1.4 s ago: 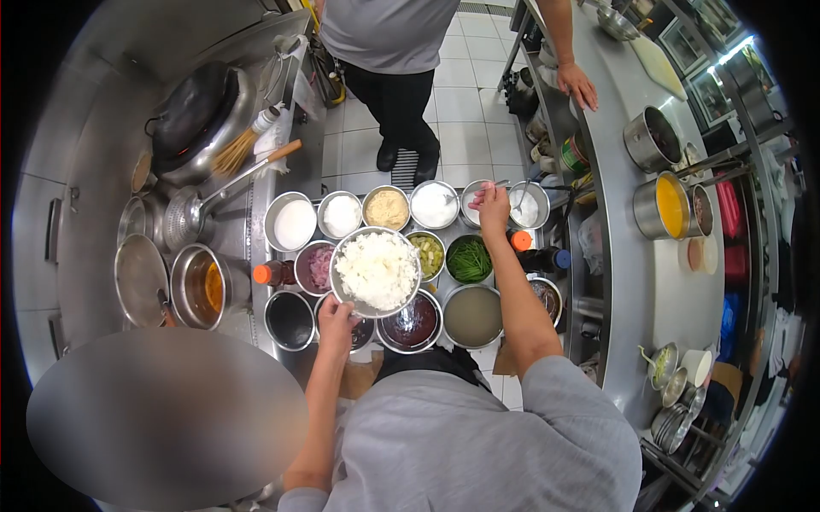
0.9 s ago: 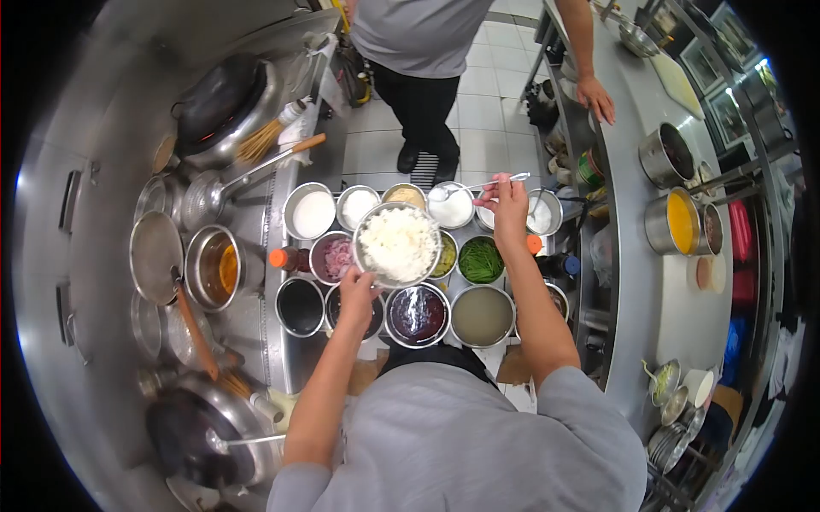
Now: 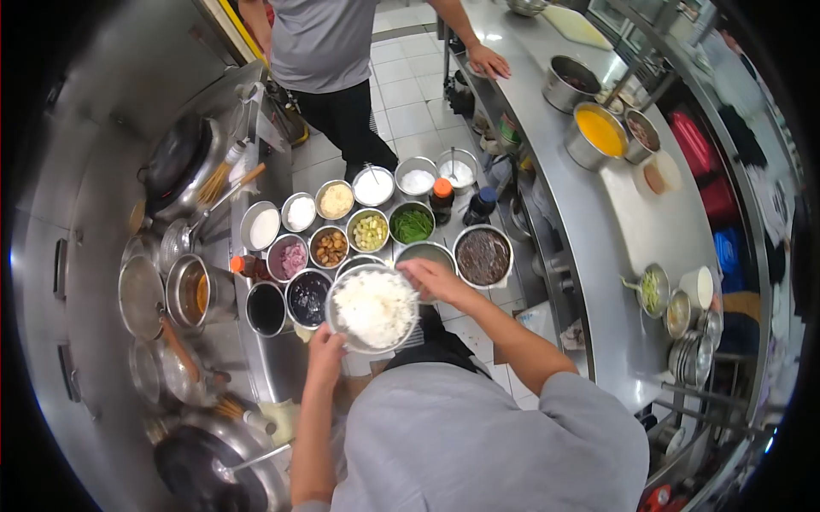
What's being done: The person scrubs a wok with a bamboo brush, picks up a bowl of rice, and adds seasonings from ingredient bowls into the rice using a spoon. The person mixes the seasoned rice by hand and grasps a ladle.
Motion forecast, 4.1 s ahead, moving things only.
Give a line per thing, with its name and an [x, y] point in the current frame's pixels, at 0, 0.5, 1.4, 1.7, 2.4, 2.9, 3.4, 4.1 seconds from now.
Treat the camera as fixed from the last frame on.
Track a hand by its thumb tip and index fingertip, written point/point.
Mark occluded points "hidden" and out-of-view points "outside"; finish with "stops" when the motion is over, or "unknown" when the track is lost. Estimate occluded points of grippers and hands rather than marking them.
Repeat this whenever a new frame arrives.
metal bowl of white rice: [373, 308] [544, 369] [627, 372] [649, 382] [663, 393] [641, 372] [625, 367] hidden
left hand: [343, 333]/[344, 323] [510, 375]/[512, 374] [601, 371]/[598, 373] [617, 386]/[615, 387] [644, 401]/[640, 403] [621, 372]/[619, 375] [605, 365]/[601, 366] [397, 486]/[390, 479]
right hand: [411, 262]/[402, 265] [595, 349]/[579, 350] [644, 375]/[651, 367] [669, 383]/[676, 377] unknown

